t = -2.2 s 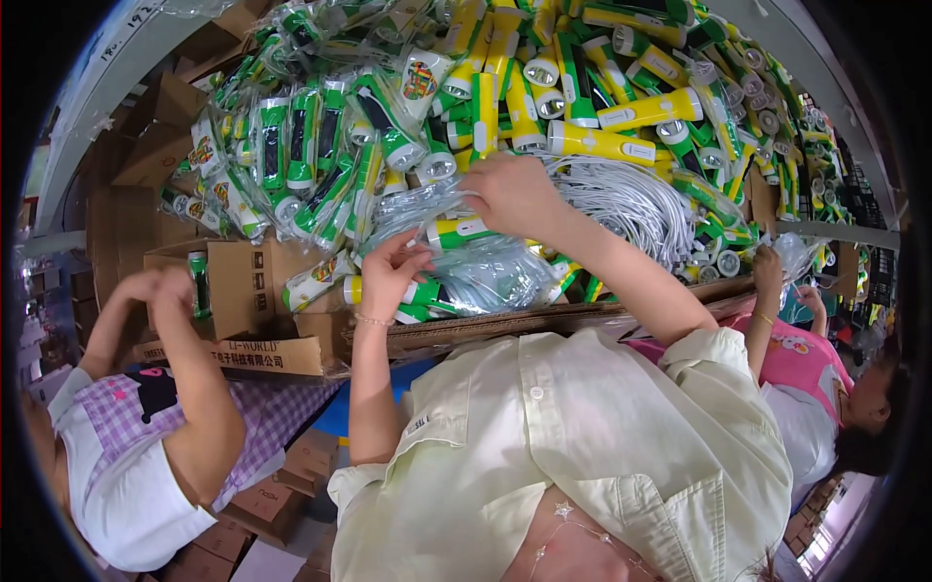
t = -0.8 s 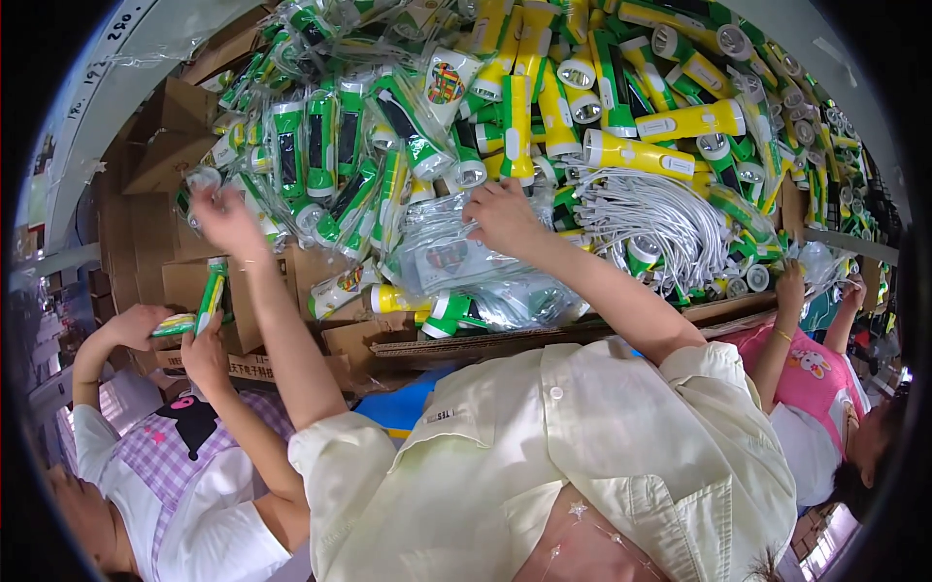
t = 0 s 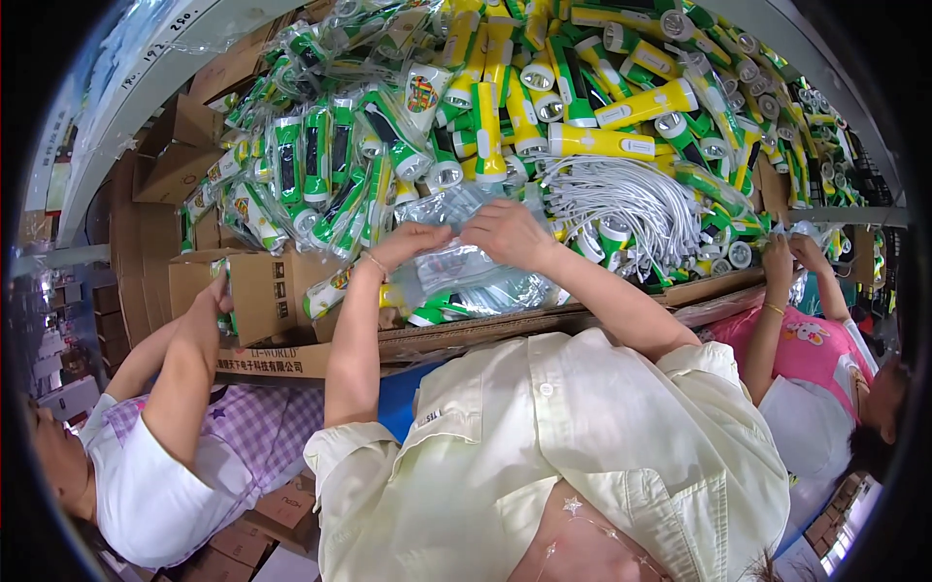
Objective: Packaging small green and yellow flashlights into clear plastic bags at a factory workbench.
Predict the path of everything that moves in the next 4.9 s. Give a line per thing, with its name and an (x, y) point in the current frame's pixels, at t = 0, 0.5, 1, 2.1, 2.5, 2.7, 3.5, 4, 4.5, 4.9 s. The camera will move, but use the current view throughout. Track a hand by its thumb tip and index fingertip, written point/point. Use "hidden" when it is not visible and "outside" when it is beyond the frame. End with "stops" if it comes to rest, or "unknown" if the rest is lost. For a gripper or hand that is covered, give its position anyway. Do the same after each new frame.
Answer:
green and yellow flashlight: (488, 129) (488, 129) (488, 129) (485, 132) (487, 126) (498, 196) (475, 262) (494, 252) (462, 255) (486, 252)
clear plastic bag: (463, 259) (462, 246) (502, 277) (447, 255) (469, 253) (475, 259) (476, 258) (493, 252) (464, 259) (486, 252)
short white cable: hidden hidden hidden hidden hidden hidden hidden (628, 192) (406, 253) (478, 241)
left hand: (450, 238)/(455, 236) (442, 219)/(438, 211) (502, 255)/(497, 246) (369, 270)/(368, 265) (403, 247)/(396, 258) (418, 237)/(414, 234) (442, 247)/(434, 247) (433, 243)/(427, 249) (437, 234)/(428, 237) (451, 242)/(446, 242)
right hand: (478, 242)/(473, 238) (530, 252)/(530, 246) (522, 251)/(523, 247) (491, 190)/(509, 181) (477, 143)/(511, 123) (486, 212)/(480, 162) (514, 255)/(504, 236) (638, 194)/(639, 192) (461, 240)/(451, 233) (530, 240)/(524, 234)

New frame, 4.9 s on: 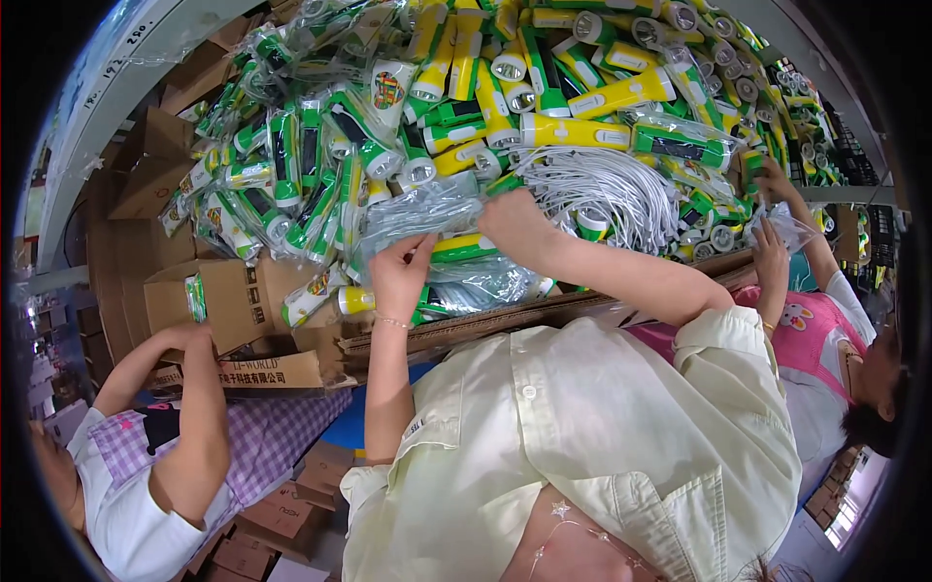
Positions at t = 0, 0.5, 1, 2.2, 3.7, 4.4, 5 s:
green and yellow flashlight: (463, 249) (450, 247) (430, 237) hidden hidden hidden hidden
green and yellow flashlight: (542, 71) (542, 71) (542, 71) (542, 71) (542, 71) (546, 77) (476, 141)
clear plastic bag: (463, 249) (451, 249) (439, 247) hidden hidden hidden hidden
clear plastic bag: hidden hidden hidden (440, 252) (472, 268) (452, 256) (458, 249)
left hand: (426, 240)/(421, 240) (411, 251)/(412, 246) (387, 247)/(387, 250) (431, 253)/(429, 231) (451, 260)/(443, 256) (389, 247)/(378, 258) (403, 244)/(395, 248)
right hand: (508, 234)/(501, 228) (432, 238)/(427, 219) (443, 230)/(440, 218) (440, 236)/(440, 230) (517, 262)/(501, 259) (543, 76)/(563, 78) (480, 174)/(476, 131)

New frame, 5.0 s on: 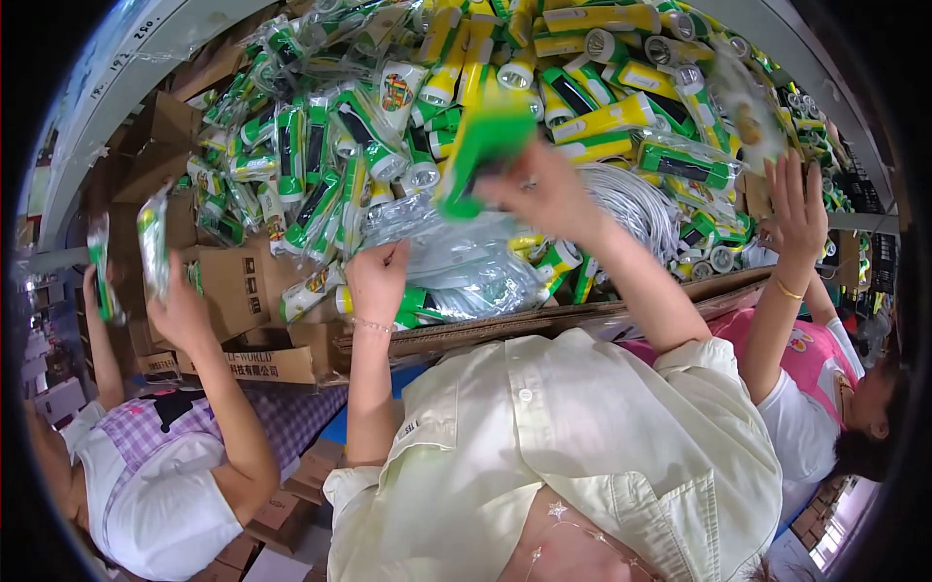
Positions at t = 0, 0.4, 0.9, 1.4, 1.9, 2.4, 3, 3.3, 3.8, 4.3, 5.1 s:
green and yellow flashlight: (485, 150) (438, 264) (454, 253) (472, 237) (474, 231) (446, 241) (442, 225) (471, 216) (274, 198) hidden hidden
clear plastic bag: (459, 255) (474, 279) (455, 249) (467, 239) (470, 235) (446, 245) (440, 228) (466, 219) (270, 200) hidden hidden
clear plastic bag: hidden hidden hidden hidden hidden hidden hidden hidden (431, 242) (425, 245) (497, 286)
short white cable: hidden hidden hidden (608, 192) (611, 178) (401, 252) (417, 232) hidden hidden hidden hidden
left hand: (405, 246)/(397, 249) (412, 253)/(414, 258) (412, 249)/(413, 256) (411, 251)/(415, 270) (412, 240)/(416, 259) (414, 239)/(416, 251) (405, 247)/(409, 239) (398, 248)/(401, 247) (205, 226)/(208, 232) (359, 208)/(356, 189) (487, 266)/(483, 250)
right hand: (486, 183)/(485, 139) (466, 258)/(442, 230) (490, 251)/(472, 233) (610, 193)/(614, 190) (625, 167)/(620, 160) (451, 233)/(443, 232) (454, 213)/(456, 207) (405, 247)/(405, 234) (487, 166)/(489, 155) (443, 229)/(444, 216) (496, 255)/(498, 246)

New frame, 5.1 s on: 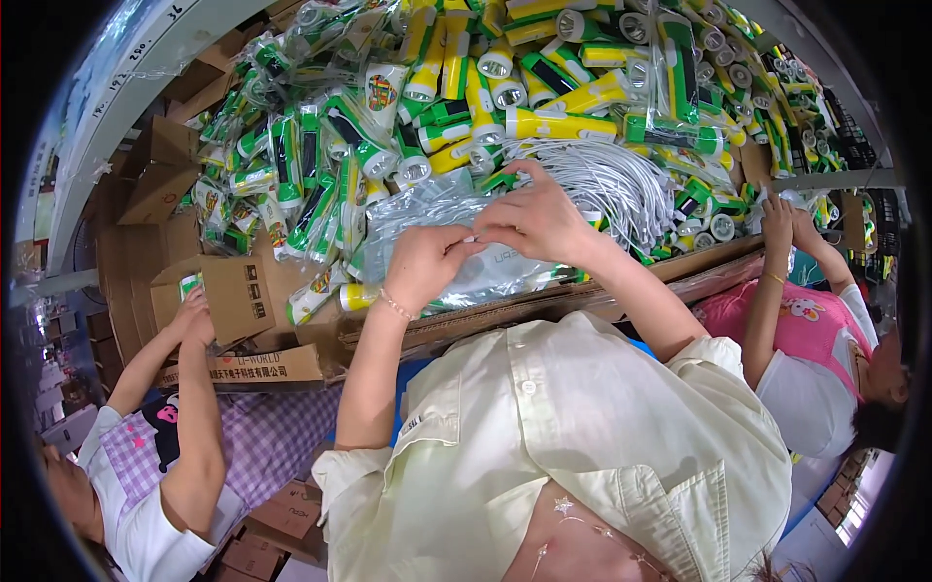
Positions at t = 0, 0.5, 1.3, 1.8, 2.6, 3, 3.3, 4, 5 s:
green and yellow flashlight: hidden (550, 7) (531, 9) (478, 65) (487, 228) (467, 225) (464, 225) (441, 230) (396, 198)
clear plastic bag: (488, 268) (493, 280) (457, 253) (469, 255) (477, 229) (467, 225) (464, 225) (440, 233) (387, 199)
short white cable: hidden hidden hidden hidden hidden (618, 157) (618, 141) (444, 223) hidden
left hand: (479, 252)/(474, 237) (436, 264)/(427, 255) (388, 249)/(381, 263) (405, 250)/(402, 261) (418, 243)/(418, 236) (403, 244)/(409, 254) (406, 240)/(407, 258) (399, 235)/(401, 239) (303, 221)/(306, 222)
right hand: (486, 239)/(486, 230) (521, 254)/(506, 254) (540, 16)/outside (489, 111)/(482, 70) (481, 242)/(475, 231) (618, 158)/(620, 154) (633, 136)/(630, 127) (491, 209)/(483, 203) (455, 161)/(456, 151)

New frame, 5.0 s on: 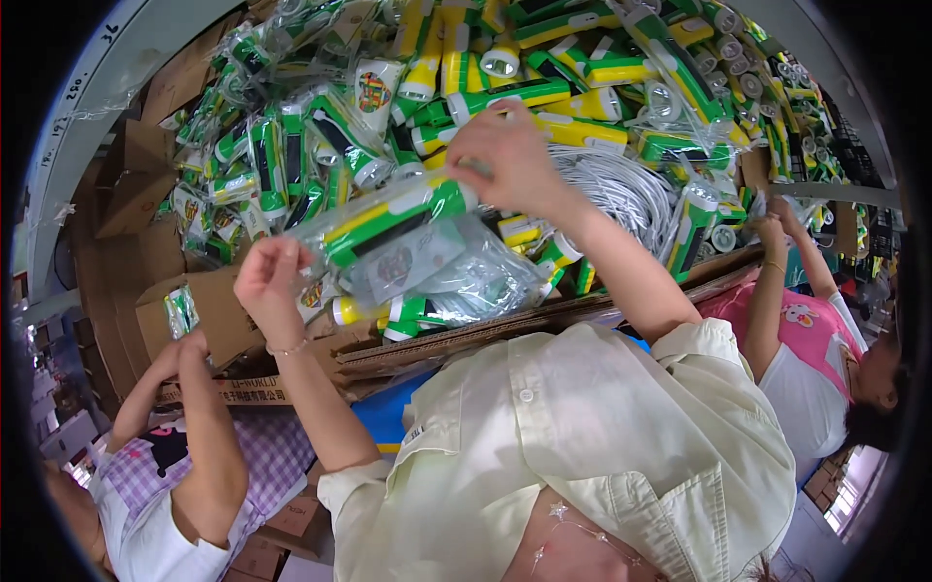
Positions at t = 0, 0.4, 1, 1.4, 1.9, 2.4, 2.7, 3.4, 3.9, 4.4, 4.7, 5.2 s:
green and yellow flashlight: (396, 220) (429, 278) (203, 185) (214, 245) (214, 245) (214, 245) (214, 245) (214, 245) (214, 245) (214, 245) hidden hidden
green and yellow flashlight: (507, 99) (507, 99) (507, 99) (507, 99) (507, 99) (507, 99) (507, 99) (507, 99) (512, 106) (462, 119) (463, 261) (492, 235)
clear plastic bag: (387, 223) (423, 274) (203, 185) (213, 243) (213, 243) (213, 243) (213, 243) (213, 243) (213, 243) (213, 243) hidden hidden
clear plastic bag: hidden (415, 248) (415, 248) (425, 255) (444, 287) (501, 312) (499, 312) (460, 276) (463, 290) (448, 250) (447, 271) (487, 241)
left hand: (293, 243)/(296, 244) (324, 304)/(320, 301) (235, 222)/(226, 221) (402, 234)/(406, 227) (403, 225)/(407, 234) (491, 266)/(482, 255) (478, 282)/(467, 274) (413, 272)/(404, 267) (393, 282)/(393, 274) (391, 265)/(386, 260) (408, 263)/(405, 253) (432, 259)/(426, 243)
right hand: (458, 173)/(460, 164) (525, 209)/(524, 192) (437, 230)/(434, 217) (434, 229)/(429, 221) (467, 262)/(473, 254) (510, 261)/(508, 259) (501, 274)/(497, 273) (519, 266)/(507, 254) (501, 98)/(511, 88) (487, 172)/(479, 124) (476, 266)/(460, 233) (481, 255)/(474, 241)

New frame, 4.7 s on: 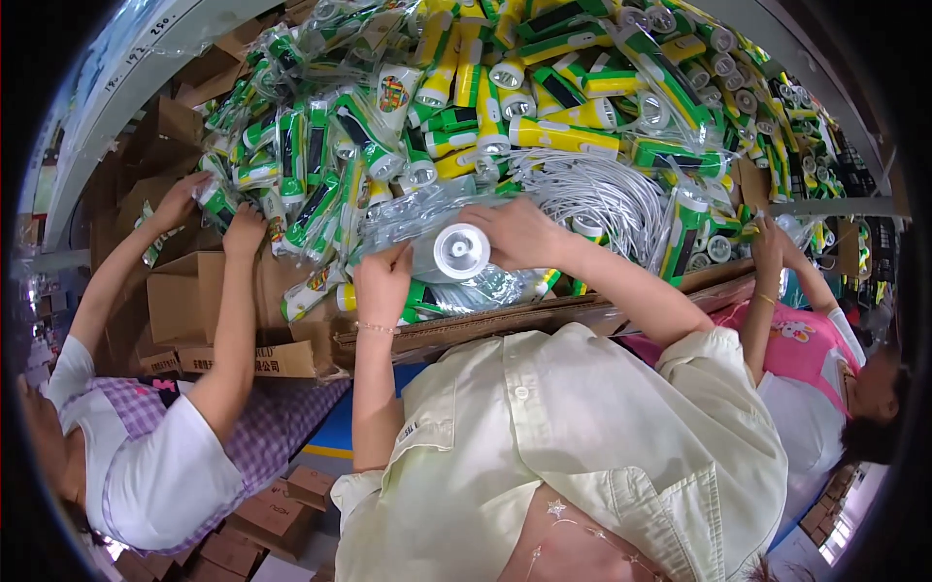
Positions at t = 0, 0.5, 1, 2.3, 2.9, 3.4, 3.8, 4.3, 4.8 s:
green and yellow flashlight: (460, 250) (492, 234) (466, 234) (453, 242) (453, 239) (468, 225) (434, 227) (451, 232) (445, 229)
clear plastic bag: (444, 256) (478, 232) (466, 237) (450, 245) (450, 242) (462, 230) (428, 229) (451, 233) (445, 230)
short white cable: hidden hidden (624, 170) (436, 242) (426, 240) hidden hidden hidden hidden
left hand: (410, 253)/(408, 245) (432, 249)/(428, 235) (406, 243)/(401, 241) (412, 265)/(416, 251) (408, 260)/(407, 252) (399, 256)/(400, 252) (367, 261)/(365, 257) (431, 239)/(436, 213) (424, 230)/(423, 221)
right hand: (472, 256)/(459, 224) (479, 252)/(473, 239) (628, 166)/(632, 163) (482, 215)/(480, 211) (456, 226)/(455, 223) (414, 254)/(418, 241) (470, 218)/(466, 202) (468, 225)/(470, 217) (459, 219)/(460, 219)

